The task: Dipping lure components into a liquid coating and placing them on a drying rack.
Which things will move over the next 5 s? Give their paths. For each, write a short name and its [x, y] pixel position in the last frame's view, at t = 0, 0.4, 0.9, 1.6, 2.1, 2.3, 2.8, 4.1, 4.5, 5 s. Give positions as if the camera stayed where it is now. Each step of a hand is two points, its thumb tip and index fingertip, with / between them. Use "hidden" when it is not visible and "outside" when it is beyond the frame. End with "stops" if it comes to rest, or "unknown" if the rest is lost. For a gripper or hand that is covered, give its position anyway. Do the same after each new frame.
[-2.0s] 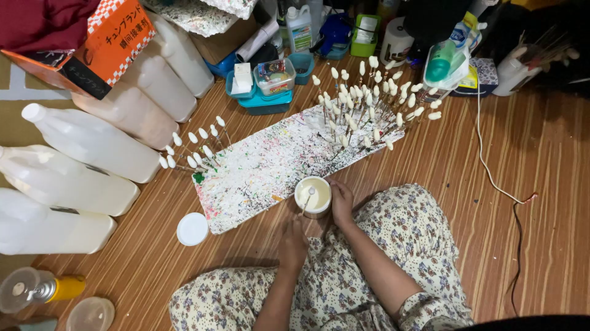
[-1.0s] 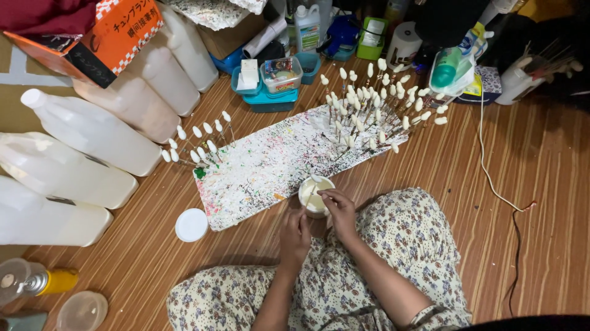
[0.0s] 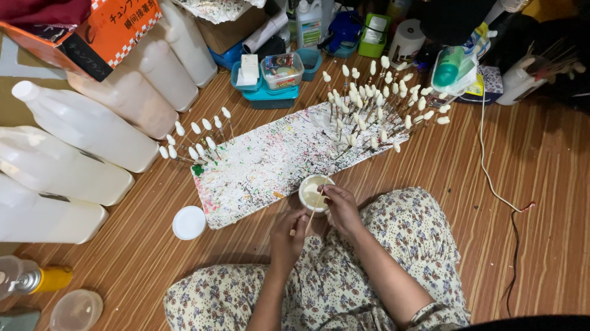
wooden stick with white lure body: [315, 208] [318, 201] [324, 206] [322, 199] [310, 214] [313, 215] [309, 218] [271, 213] [251, 177] [230, 146]
left hand: [303, 216]/[306, 209] [300, 216]/[301, 210] [290, 210]/[290, 206] [283, 208]/[284, 204] [270, 204]/[270, 200] [270, 205]/[270, 201] [267, 204]/[268, 201] [259, 201]/[259, 199] [243, 195]/[243, 193] [234, 180]/[234, 177]
right hand: [327, 191]/[322, 189] [327, 190]/[326, 188] [320, 204]/[319, 202] [319, 207]/[319, 204] [317, 191]/[311, 190] [317, 190]/[312, 189] [311, 188]/[305, 187] [280, 207]/[278, 206] [258, 180]/[256, 177] [239, 151]/[236, 148]

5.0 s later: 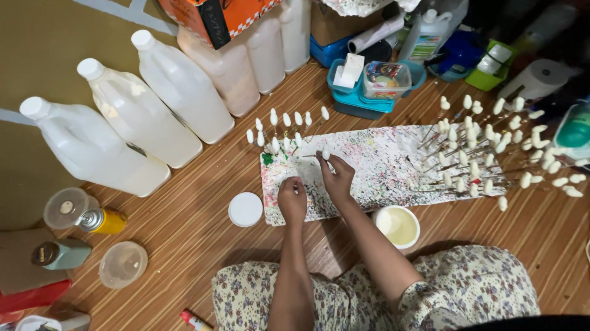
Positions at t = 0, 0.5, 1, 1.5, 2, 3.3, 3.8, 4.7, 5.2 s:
wooden stick with white lure body: [324, 155] [318, 150] [312, 142] [311, 137] [313, 139] [293, 142] stops
wooden stick with white lure body: hidden hidden hidden hidden hidden hidden hidden [513, 138] [534, 140]
left hand: [299, 182]/[300, 179] [300, 180]/[300, 177] [300, 180]/[300, 177] [300, 180]/[300, 177] [301, 179]/[300, 176] [396, 194]/[401, 190] [469, 206]/[471, 202] [523, 160]/[519, 150] [537, 149]/[534, 142]
right hand: [320, 157]/[320, 154] [315, 154]/[315, 149] [311, 148]/[310, 145] [309, 145]/[310, 143] [313, 146]/[312, 144] [431, 194]/[432, 186] [500, 207]/[506, 200] [517, 177]/[529, 166] [522, 180]/[535, 169]

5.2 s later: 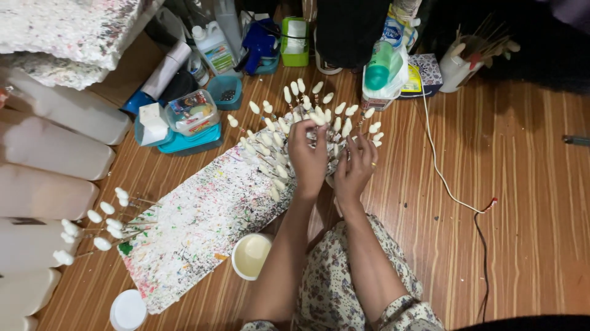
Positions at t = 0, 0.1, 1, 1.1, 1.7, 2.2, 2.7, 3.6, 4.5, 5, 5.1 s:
wooden stick with white lure body: [315, 122] [294, 135] [219, 291] [217, 292] [237, 265] [236, 258] hidden hidden hidden [238, 265] [237, 269]
left hand: [323, 128]/[316, 124] [307, 135]/[301, 131] [235, 268]/[235, 254] [231, 272]/[234, 259] [236, 273]/[237, 269] [241, 253]/[245, 255] [255, 239]/[259, 242] [256, 239]/[260, 241] [254, 238]/[259, 239] [231, 274]/[234, 271] [230, 284]/[233, 277]
right hand: [346, 150]/[347, 138] [338, 156]/[337, 143] [276, 234]/[275, 221] [277, 235]/[276, 221] [276, 234]/[270, 221] stops

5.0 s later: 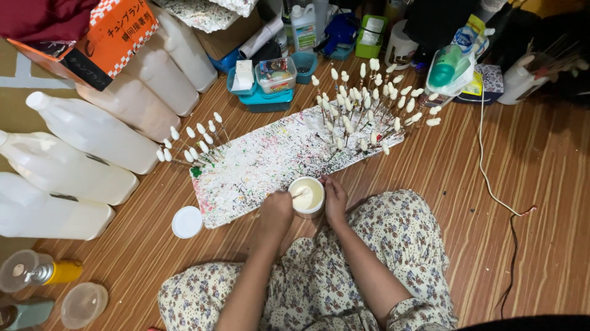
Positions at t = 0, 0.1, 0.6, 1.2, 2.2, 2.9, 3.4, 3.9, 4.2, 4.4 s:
left hand: [285, 202]/[286, 203] [280, 212]/[283, 209] [288, 218]/[288, 211] [291, 216]/[293, 207] stops

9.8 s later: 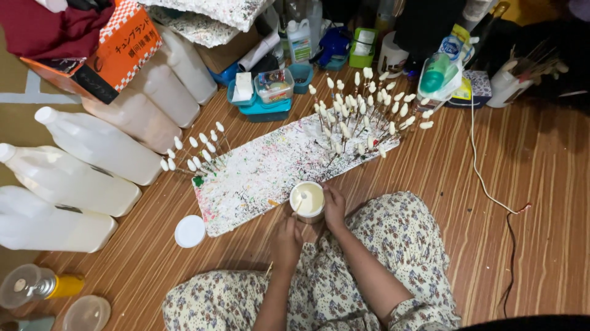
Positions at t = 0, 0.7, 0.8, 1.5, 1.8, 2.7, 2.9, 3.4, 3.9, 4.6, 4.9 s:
wooden stick with white lure body: [297, 211] [296, 212] [296, 214] [299, 213] [297, 212] [297, 212] [300, 212] [296, 211] [300, 213] [314, 226] [312, 226]
left hand: [293, 227]/[294, 217] [289, 227]/[293, 218] [293, 228]/[293, 218] [294, 225]/[294, 216] [293, 225]/[291, 213] [295, 228]/[295, 216] [294, 226]/[296, 219] [295, 221]/[295, 218] [301, 223]/[302, 223] [279, 221]/[280, 219] [279, 222]/[280, 218]
right hand: [325, 189]/[320, 183] [326, 189]/[321, 184] [326, 189]/[321, 184] [326, 190]/[321, 184] [326, 190]/[321, 184] [326, 188]/[321, 183] [326, 189]/[322, 183] [317, 199]/[316, 195] [305, 205]/[304, 199] [317, 196]/[313, 198] [319, 196]/[313, 196]

